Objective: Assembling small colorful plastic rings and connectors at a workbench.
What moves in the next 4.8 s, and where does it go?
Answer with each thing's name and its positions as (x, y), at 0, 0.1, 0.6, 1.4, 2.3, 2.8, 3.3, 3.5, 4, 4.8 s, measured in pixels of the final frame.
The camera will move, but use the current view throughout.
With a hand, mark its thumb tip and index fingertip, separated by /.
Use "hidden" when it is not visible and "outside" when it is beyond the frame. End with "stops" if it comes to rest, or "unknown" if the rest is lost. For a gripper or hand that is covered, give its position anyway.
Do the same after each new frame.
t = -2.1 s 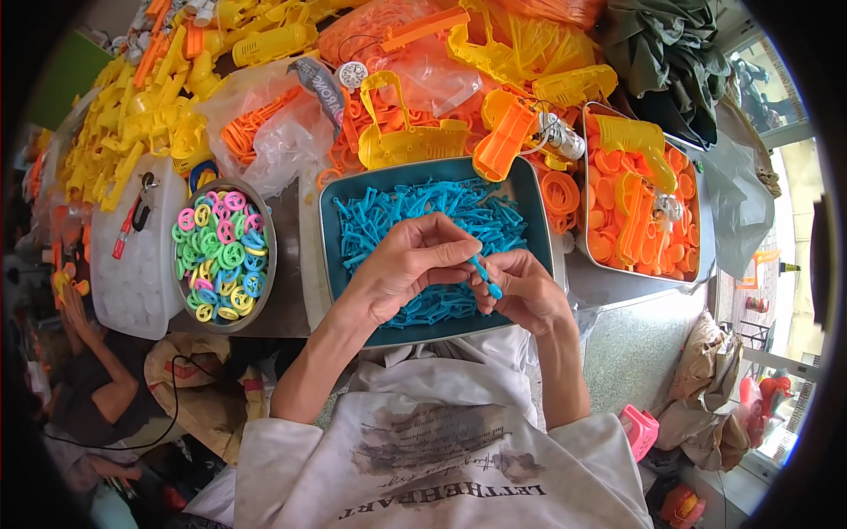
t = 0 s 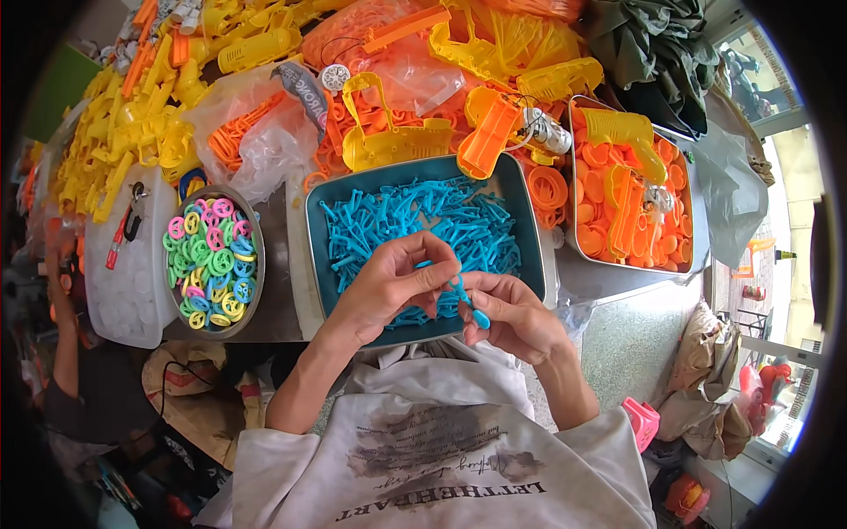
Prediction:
blue plastic connector assembly: (472, 308) (488, 295) (527, 231) (503, 239) (517, 231) (531, 234) (534, 234) (535, 230) stops
pile of blue plastic connectors: (421, 238) (421, 238) (427, 256) (421, 253) (421, 253) (421, 253) (421, 253) (421, 250) stops
left hand: (453, 266)/(452, 265) (440, 237)/(442, 236) (421, 202)/(433, 193) (415, 209)/(414, 196) (359, 182)/(375, 159) (354, 197)/(369, 178) (359, 258)/(357, 225) (381, 238)/(383, 206) (395, 307)/(407, 292) (402, 288)/(410, 272)
right hand: (475, 291)/(448, 284) (495, 280)/(466, 269) (538, 230)/(519, 217) (513, 223)/(494, 226) (524, 225)/(487, 205) (542, 229)/(505, 199) (540, 229)/(512, 194) (541, 226)/(511, 192) (545, 225)/(510, 192) (539, 225)/(503, 192)

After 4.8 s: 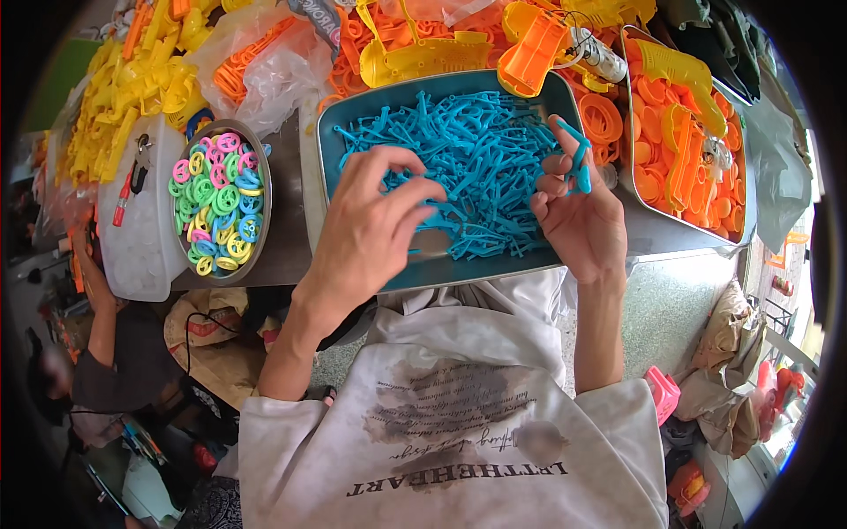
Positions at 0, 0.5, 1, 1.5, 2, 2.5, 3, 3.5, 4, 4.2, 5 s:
blue plastic connector assembly: (580, 160) (583, 161) (580, 158) (577, 156) (576, 153) (575, 153) (569, 154) (579, 225) (548, 228) (540, 239) (530, 207)
left hand: (429, 222)/(439, 201) (437, 204)/(456, 183) (441, 224)/(457, 217) (465, 245)/(471, 229) (442, 238)/(447, 228) (449, 240)/(451, 231) (448, 233)/(449, 224) (490, 224)/(503, 191) (512, 212)/(524, 192) (508, 223)/(516, 205) (508, 224)/(512, 207)

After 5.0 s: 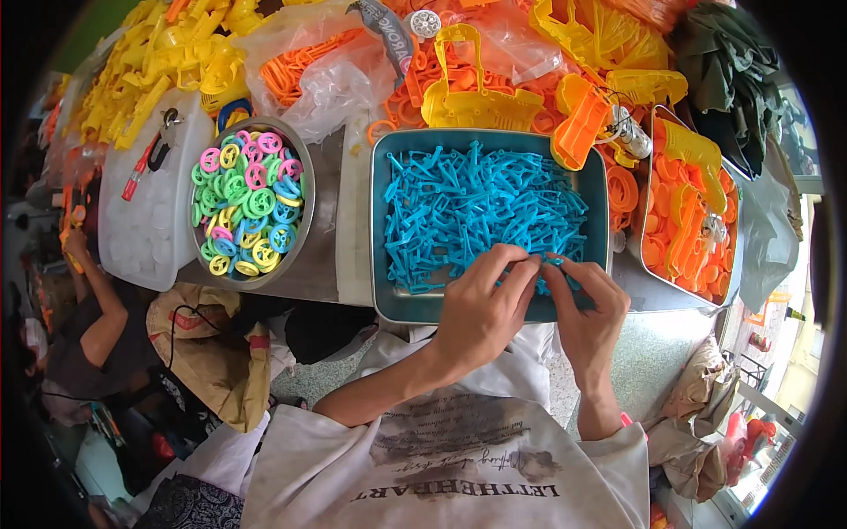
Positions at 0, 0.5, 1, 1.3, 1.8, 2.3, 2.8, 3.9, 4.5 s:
blue plastic connector assembly: (553, 262) (554, 264) (554, 257) (552, 256) (551, 255) (551, 253) hidden (542, 247) (550, 238)
thin blue plastic connector: hidden hidden hidden hidden hidden hidden (411, 247) (523, 272) (514, 265)
left hand: (531, 274)/(539, 260) (533, 279)/(545, 264) (400, 260)/(408, 238) (416, 231)/(419, 219) (394, 246)/(400, 235) (396, 251)/(399, 242) (404, 249)/(397, 240) (516, 283)/(517, 262) (506, 277)/(503, 258)

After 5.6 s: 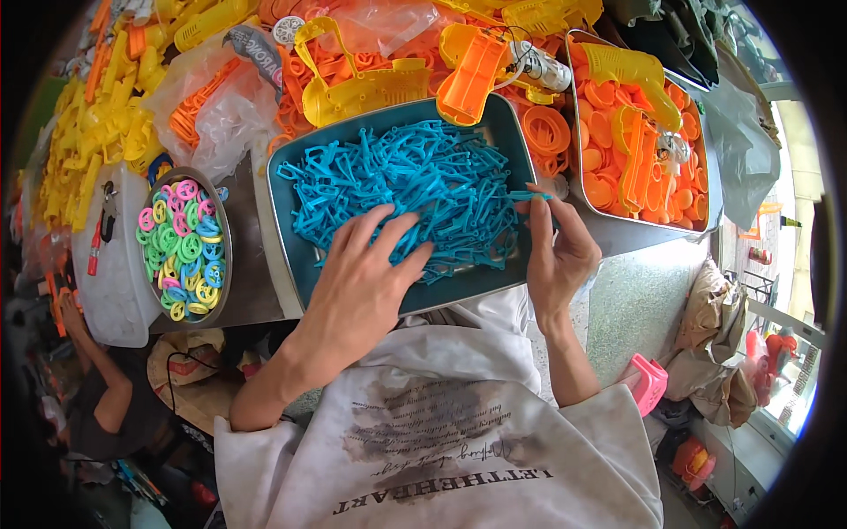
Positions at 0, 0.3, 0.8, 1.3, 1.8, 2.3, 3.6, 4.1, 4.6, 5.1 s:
blue plastic connector assembly: (528, 197) (524, 193) (529, 196) (536, 196) (539, 197) (537, 201) (534, 202) (544, 202) (552, 201) (555, 199)
left hand: (410, 275)/(423, 251) (442, 256)/(462, 218) (435, 270)/(449, 234) (412, 253)/(419, 235) (423, 250)/(441, 211) (458, 228)/(475, 179) (431, 225)/(445, 168) (476, 270)/(488, 208) (398, 223)/(378, 175) (410, 242)/(400, 189)
right hand: (536, 202)/(529, 184) (532, 201)/(529, 182) (537, 202)/(531, 183) (545, 203)/(536, 183) (549, 203)/(539, 183) (548, 205)/(538, 188) (543, 207)/(532, 194) (552, 206)/(541, 192) (560, 205)/(548, 189) (562, 203)/(551, 190)

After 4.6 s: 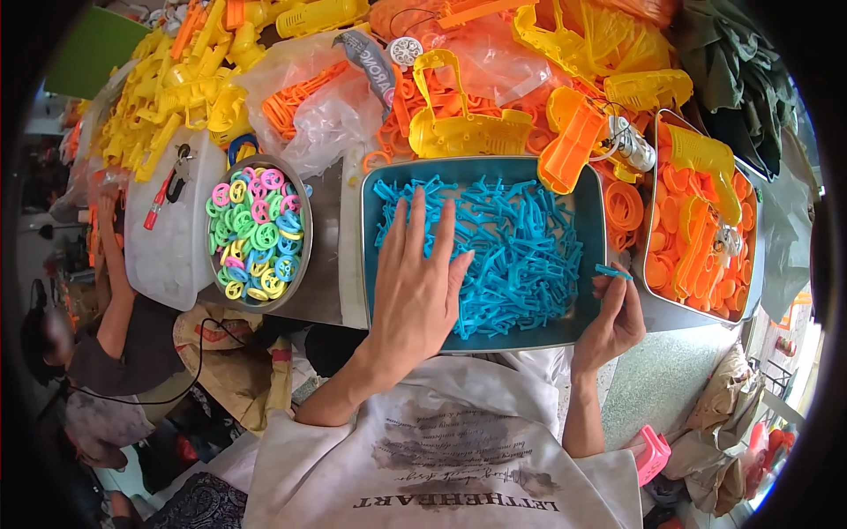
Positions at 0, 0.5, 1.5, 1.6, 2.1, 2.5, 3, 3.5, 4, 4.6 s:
blue plastic connector assembly: (613, 272) (616, 271) (610, 270) (599, 269) (540, 249) (514, 250) (518, 243) (514, 254) (515, 269) (504, 294)
small blue plastic piece: hidden hidden (418, 197) (430, 202) (495, 228) (507, 237) (509, 242) (504, 252) (512, 264) (507, 283)
left hand: (475, 265)/(466, 216) (482, 285)/(484, 234) (405, 208)/(406, 193) (406, 206)/(408, 197) (485, 226)/(489, 211) (494, 231)/(495, 227) (498, 246)/(498, 239) (497, 252)/(495, 233) (501, 262)/(512, 254) (496, 273)/(504, 272)
right hand: (619, 278)/(612, 260) (621, 276)/(614, 261) (613, 276)/(612, 262) (605, 276)/(608, 262) (547, 265)/(551, 248) (513, 268)/(518, 253) (513, 265)/(519, 251) (512, 271)/(519, 254) (510, 291)/(511, 285) (506, 305)/(499, 298)

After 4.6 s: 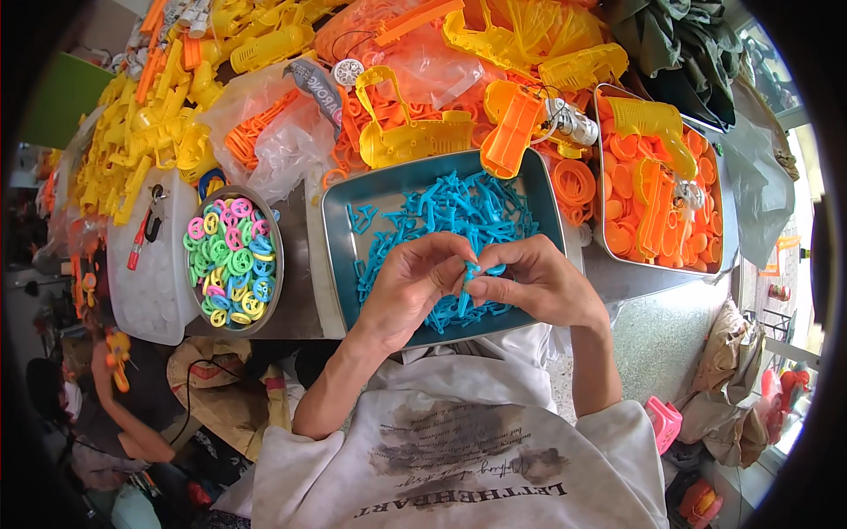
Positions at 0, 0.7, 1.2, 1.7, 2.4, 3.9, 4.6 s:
blue plastic connector assembly: (468, 282) (462, 279) (471, 286) (455, 286) (452, 246) (432, 278) (441, 290)
small blue plastic piece: (470, 270) (465, 267) (475, 275) (455, 279) (446, 242) (426, 273) (437, 282)
left hand: (457, 263)/(465, 261) (450, 255)/(460, 259) (466, 264)/(476, 261) (448, 272)/(459, 250) (441, 257)/(443, 234) (420, 274)/(414, 265) (437, 281)/(419, 280)
right hand: (472, 291)/(466, 287) (467, 286)/(462, 281) (469, 286)/(465, 277) (459, 294)/(460, 279) (453, 266)/(456, 241) (455, 283)/(453, 269) (463, 295)/(470, 287)

